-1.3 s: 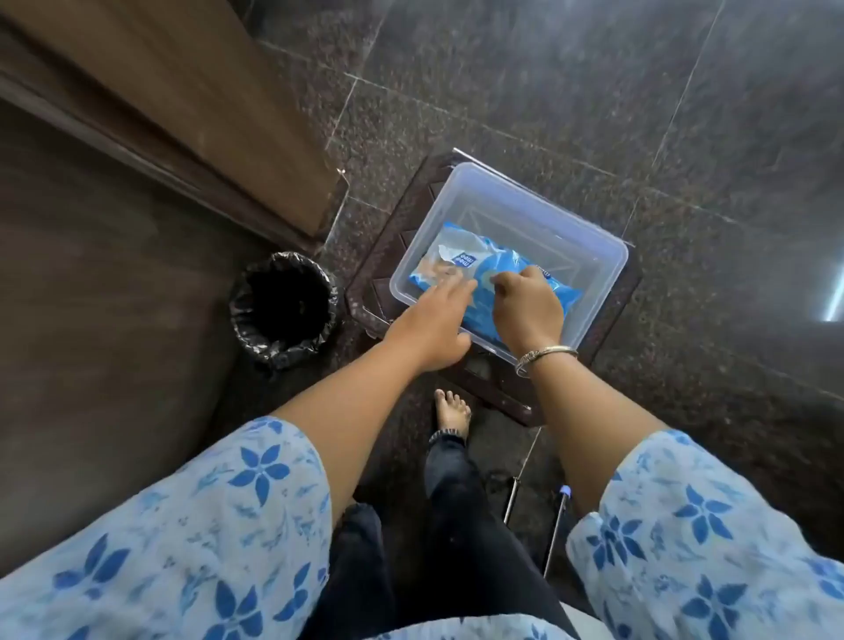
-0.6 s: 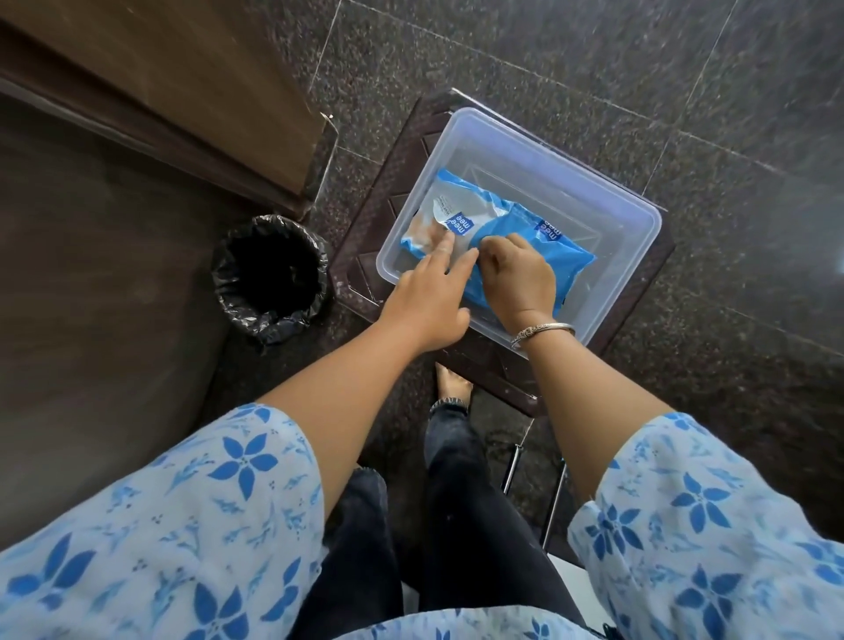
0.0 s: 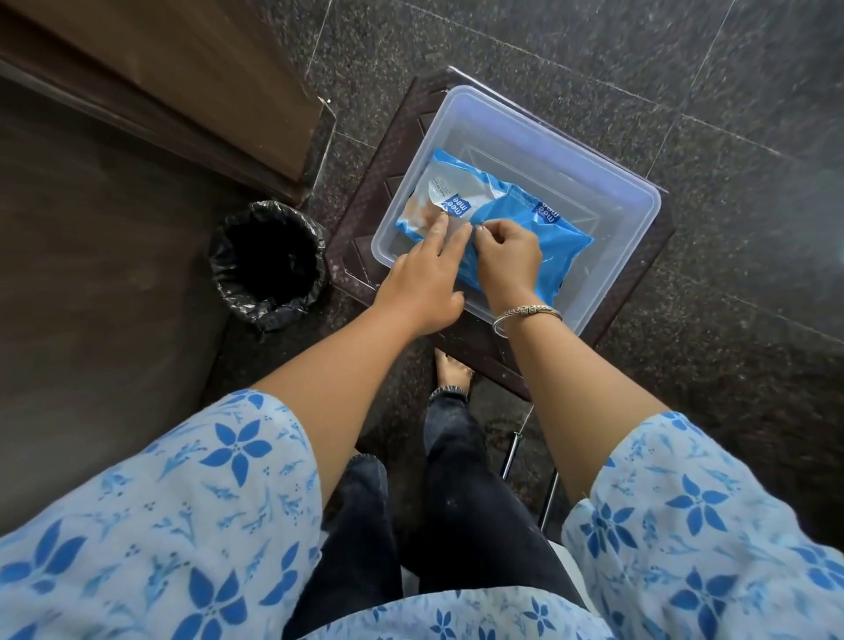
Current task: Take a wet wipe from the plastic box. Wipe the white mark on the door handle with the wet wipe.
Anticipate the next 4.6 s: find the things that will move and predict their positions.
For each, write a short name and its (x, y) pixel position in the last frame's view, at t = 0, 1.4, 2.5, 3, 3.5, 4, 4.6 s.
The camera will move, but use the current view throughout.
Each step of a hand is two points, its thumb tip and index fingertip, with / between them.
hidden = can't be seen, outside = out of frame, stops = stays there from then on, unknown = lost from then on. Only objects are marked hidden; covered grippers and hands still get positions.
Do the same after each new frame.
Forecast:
white wet wipe: hidden (397, 288) outside outside hidden hidden hidden
left hand: (462, 290)/(464, 217) (365, 301)/(370, 290) outside unknown
right hand: (478, 227)/(470, 232) (407, 251)/(401, 240) outside unknown

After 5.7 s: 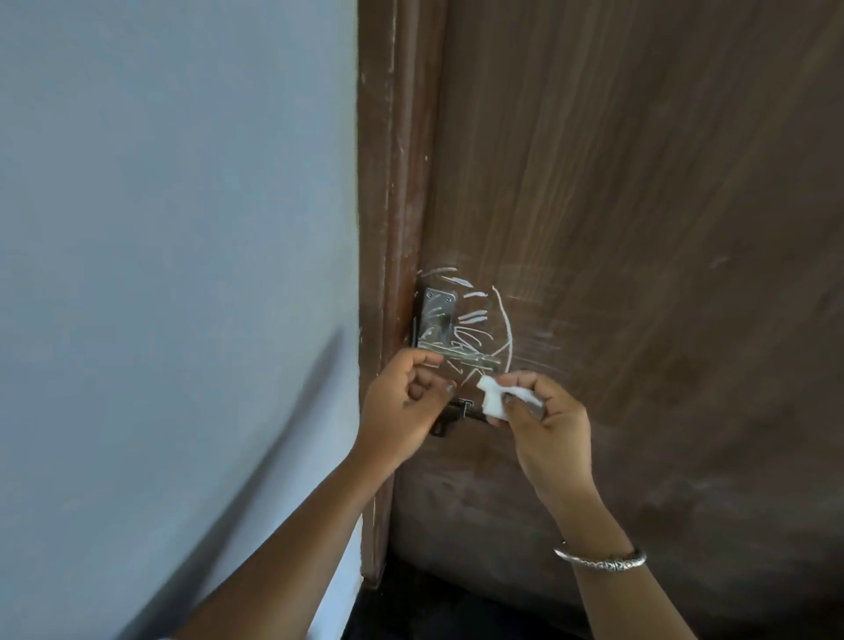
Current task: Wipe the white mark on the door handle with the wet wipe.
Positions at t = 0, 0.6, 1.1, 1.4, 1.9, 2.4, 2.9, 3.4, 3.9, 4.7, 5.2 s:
white wet wipe: (502, 396) (457, 294) (430, 293) (425, 288) (429, 281) (434, 282) (452, 305) (454, 318) (455, 330) (458, 337) (450, 362)
left hand: (451, 385)/(445, 358) (420, 359)/(416, 332) (415, 347)/(417, 326) (420, 351)/(415, 328) (420, 352)/(415, 328) (422, 350)/(420, 326) (422, 352)/(421, 328) (425, 352)/(426, 335) (424, 356)/(426, 341) stops
right hand: (504, 398)/(495, 382) (470, 301)/(460, 288) (457, 296)/(441, 298) (451, 303)/(437, 308) (449, 300)/(437, 312) (457, 301)/(444, 314) (470, 329)/(460, 306) (464, 327)/(451, 308) (470, 329)/(449, 324) (502, 336)/(458, 329) (513, 346)/(451, 349)

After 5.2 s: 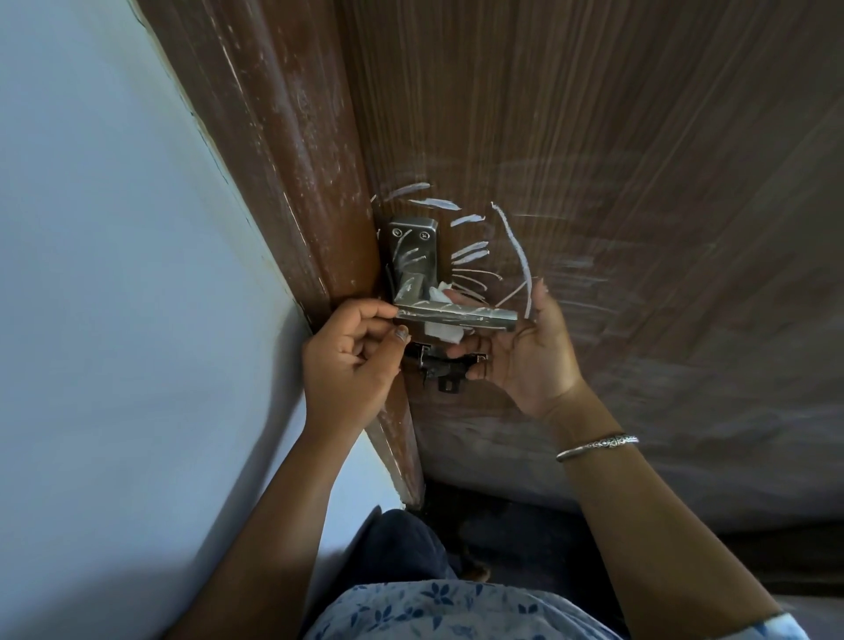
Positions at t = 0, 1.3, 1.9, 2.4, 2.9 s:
white wet wipe: (443, 318) (428, 336) (427, 354) (405, 330) (408, 331)
left hand: (403, 328)/(401, 309) (397, 331)/(393, 317) (393, 332)/(389, 324) (389, 335)/(390, 330) (389, 334)/(389, 332)
right hand: (530, 281)/(442, 298) (495, 331)/(437, 322) (447, 334)/(418, 342) (401, 333)/(399, 326) (392, 341)/(395, 329)

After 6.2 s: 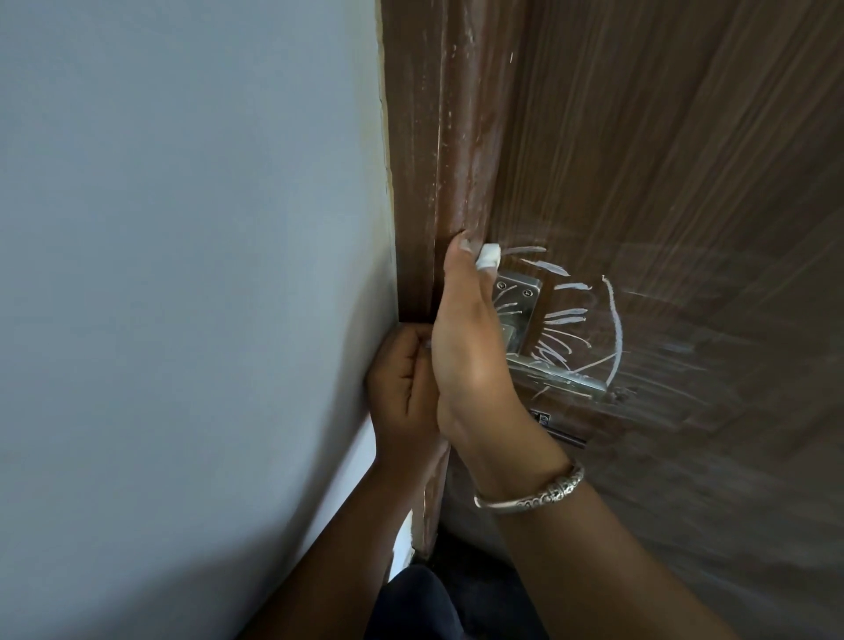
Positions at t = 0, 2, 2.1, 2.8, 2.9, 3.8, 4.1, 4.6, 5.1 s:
white wet wipe: hidden hidden hidden (527, 289) (494, 278) (503, 296) (509, 306) (496, 298) (509, 315)

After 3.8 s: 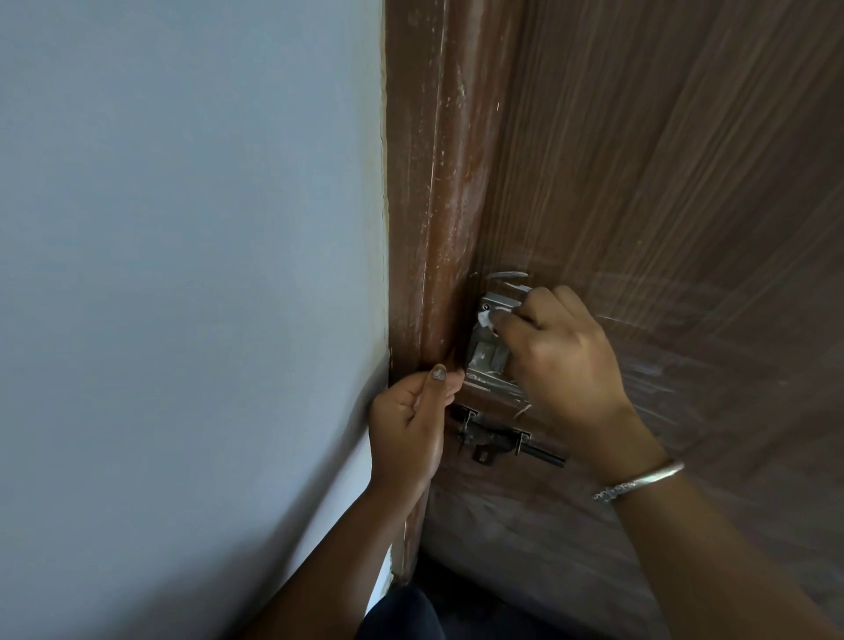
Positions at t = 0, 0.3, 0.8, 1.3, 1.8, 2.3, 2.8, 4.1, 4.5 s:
white wet wipe: (487, 319) (493, 329) (481, 321) (492, 338) (480, 341) (493, 355) hidden (565, 462) (504, 375)
right hand: (530, 318)/(512, 323) (531, 326)/(519, 337) (509, 328)/(499, 320) (532, 340)/(520, 345) (519, 350)/(516, 361) (532, 362)/(522, 368) (480, 341)/(469, 348) (575, 485)/(559, 476) (477, 427)/(483, 393)

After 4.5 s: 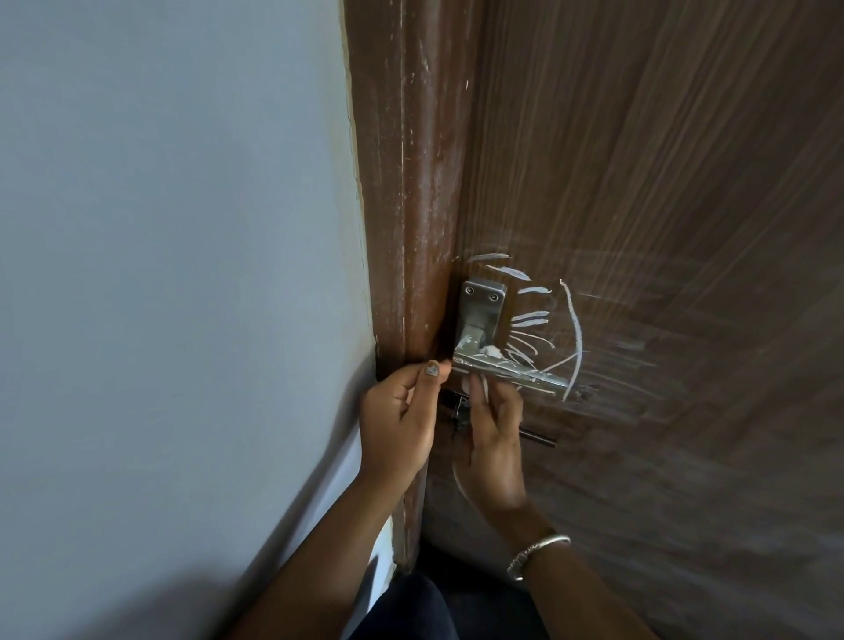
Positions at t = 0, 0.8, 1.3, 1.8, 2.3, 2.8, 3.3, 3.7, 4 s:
white wet wipe: (491, 356) (492, 346) (462, 372) (451, 364) (453, 348) (452, 350) (447, 348) (458, 383) (494, 388)
left hand: (431, 365)/(451, 356) (434, 367)/(450, 358) (445, 384)/(458, 361) (466, 404)/(452, 354) (468, 419)/(463, 336) (470, 426)/(463, 348) (474, 411)/(461, 351) (447, 410)/(437, 392) (423, 432)/(420, 409)
right hand: (466, 408)/(471, 375) (456, 407)/(467, 368) (430, 440)/(441, 377) (457, 444)/(456, 400) (438, 462)/(434, 443) (455, 436)/(452, 411) (461, 372)/(446, 362) (460, 393)/(465, 383) (495, 397)/(498, 385)

